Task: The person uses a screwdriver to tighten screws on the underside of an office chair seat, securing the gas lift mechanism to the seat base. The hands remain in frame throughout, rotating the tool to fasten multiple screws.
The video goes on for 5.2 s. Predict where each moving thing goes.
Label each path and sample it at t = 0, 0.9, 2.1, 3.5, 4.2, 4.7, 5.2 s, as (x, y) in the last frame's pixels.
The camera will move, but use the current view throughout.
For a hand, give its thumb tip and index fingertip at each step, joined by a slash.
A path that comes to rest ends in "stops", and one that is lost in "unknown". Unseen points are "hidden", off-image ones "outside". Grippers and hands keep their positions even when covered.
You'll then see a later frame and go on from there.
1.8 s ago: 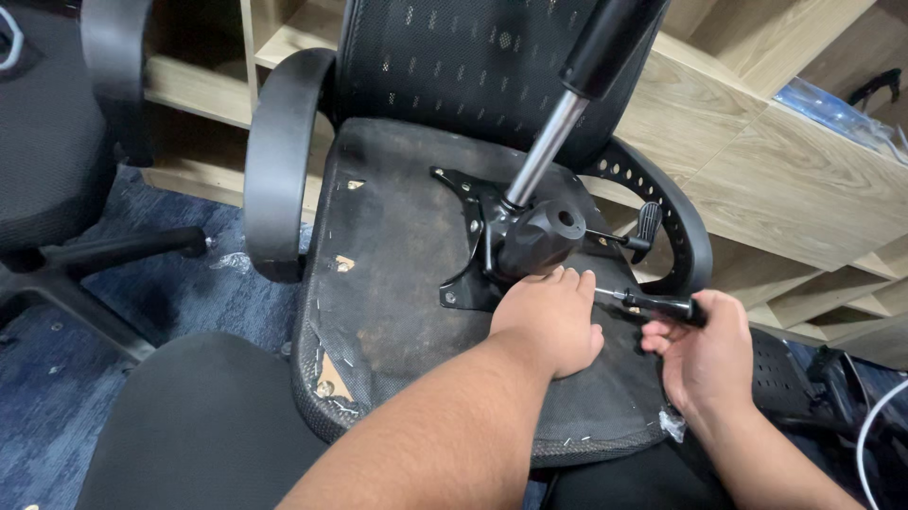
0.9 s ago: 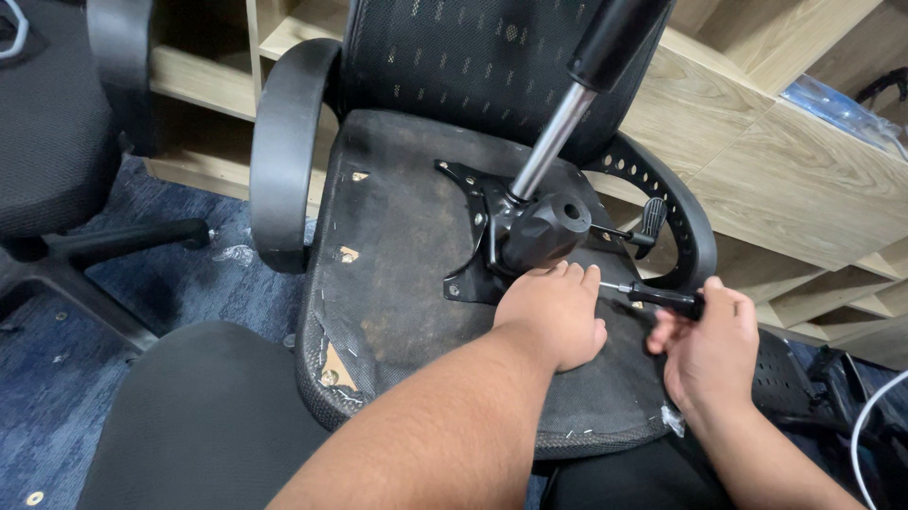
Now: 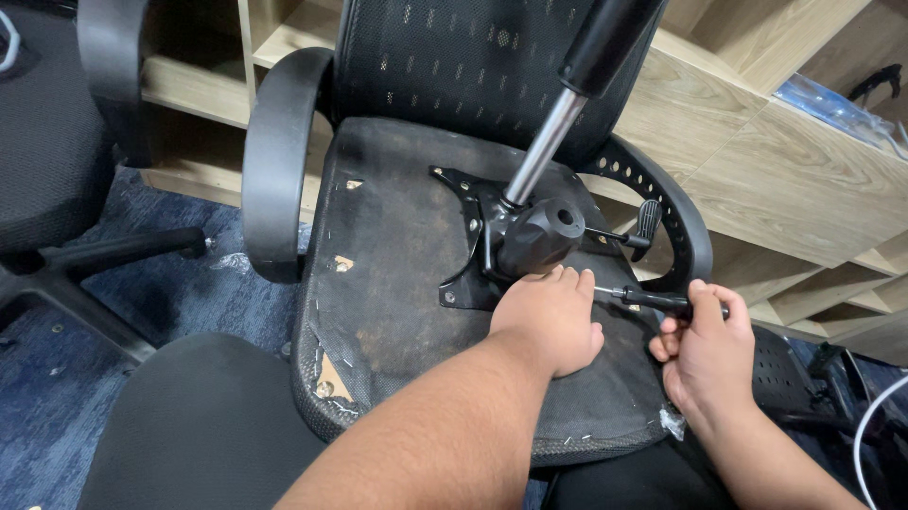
right hand: (698, 278)/(696, 286) (704, 303)/(708, 294) (694, 300)/(701, 293) (700, 281)/(685, 284) (701, 306)/(701, 294) (706, 295)/(693, 293) (695, 283)/(690, 286)

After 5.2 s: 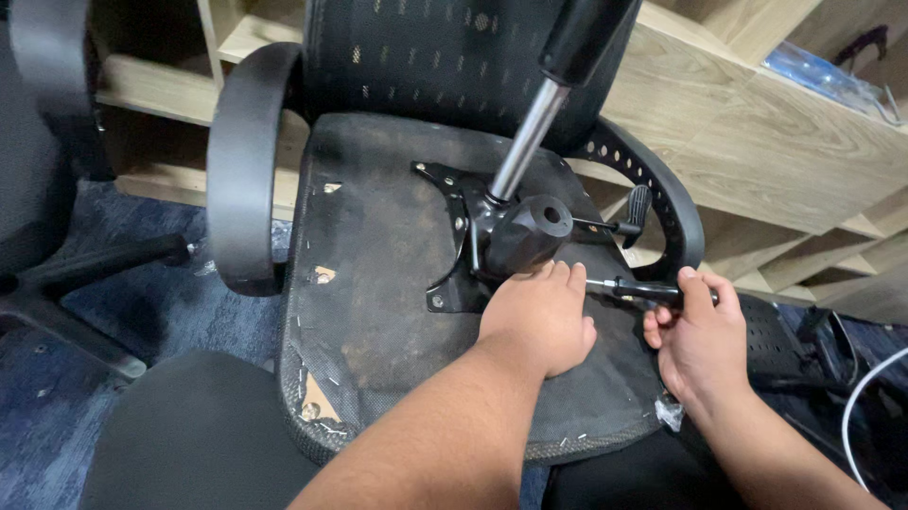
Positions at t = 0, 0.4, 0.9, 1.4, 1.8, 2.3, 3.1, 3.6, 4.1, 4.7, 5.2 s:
right hand: (688, 267)/(683, 270) (701, 274)/(690, 274) (686, 269)/(684, 270) (692, 277)/(696, 277) (689, 269)/(691, 276) (700, 273)/(693, 271) (692, 269)/(685, 269) (689, 277)/(691, 276) (697, 289)/(690, 275) (708, 259)/(692, 267) (700, 279)/(694, 270)

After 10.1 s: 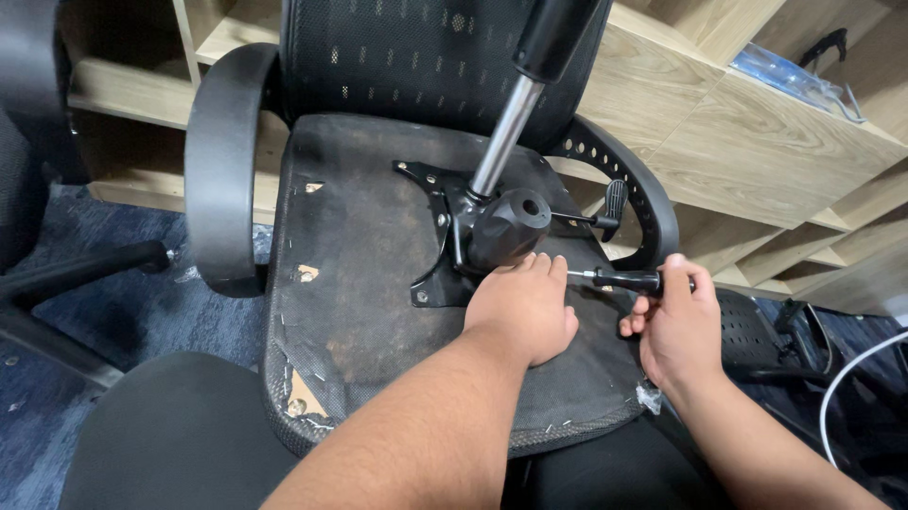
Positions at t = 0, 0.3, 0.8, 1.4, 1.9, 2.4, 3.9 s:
right hand: (676, 258)/(664, 264) (673, 278)/(670, 267) (679, 265)/(667, 266) (666, 264)/(666, 258) (671, 271)/(666, 268) (672, 267)/(671, 264) (682, 273)/(675, 262)

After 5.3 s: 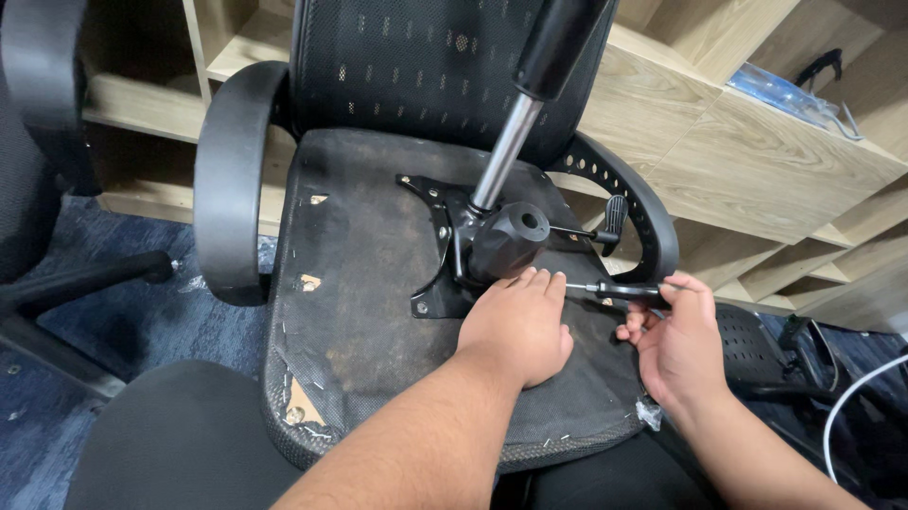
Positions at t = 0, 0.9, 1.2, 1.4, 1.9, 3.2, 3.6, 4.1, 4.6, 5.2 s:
left hand: (565, 329)/(553, 272) (564, 330)/(553, 273) (565, 326)/(555, 270) (564, 327)/(556, 273) (564, 329)/(553, 274) (564, 330)/(552, 297) (568, 326)/(559, 271) (564, 330)/(555, 289) (564, 330)/(557, 288) (564, 329)/(553, 273)

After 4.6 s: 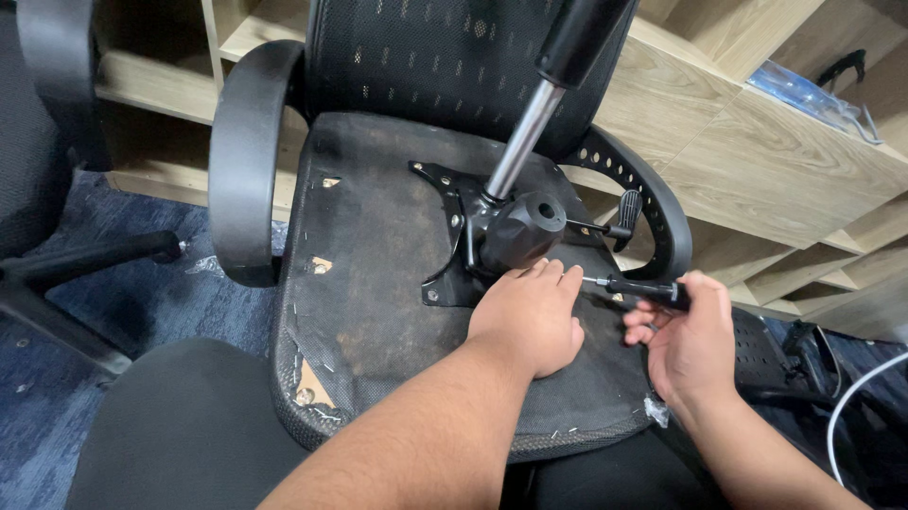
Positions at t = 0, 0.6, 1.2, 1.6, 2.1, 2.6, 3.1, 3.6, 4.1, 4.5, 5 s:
left hand: (575, 324)/(568, 282) (574, 323)/(564, 267) (576, 321)/(563, 283) (573, 325)/(562, 287) (574, 324)/(564, 290) (574, 326)/(564, 289) (573, 325)/(563, 270) (562, 342)/(557, 304) (466, 286)/(444, 246) (496, 304)/(463, 266) (489, 306)/(474, 265)
right hand: (690, 280)/(680, 277) (681, 287)/(680, 278) (679, 268)/(669, 270) (689, 268)/(674, 275) (679, 280)/(680, 276) (688, 296)/(687, 281) (686, 282)/(676, 279) (686, 269)/(686, 272) (691, 268)/(691, 270) (698, 265)/(696, 267) (674, 268)/(666, 278)

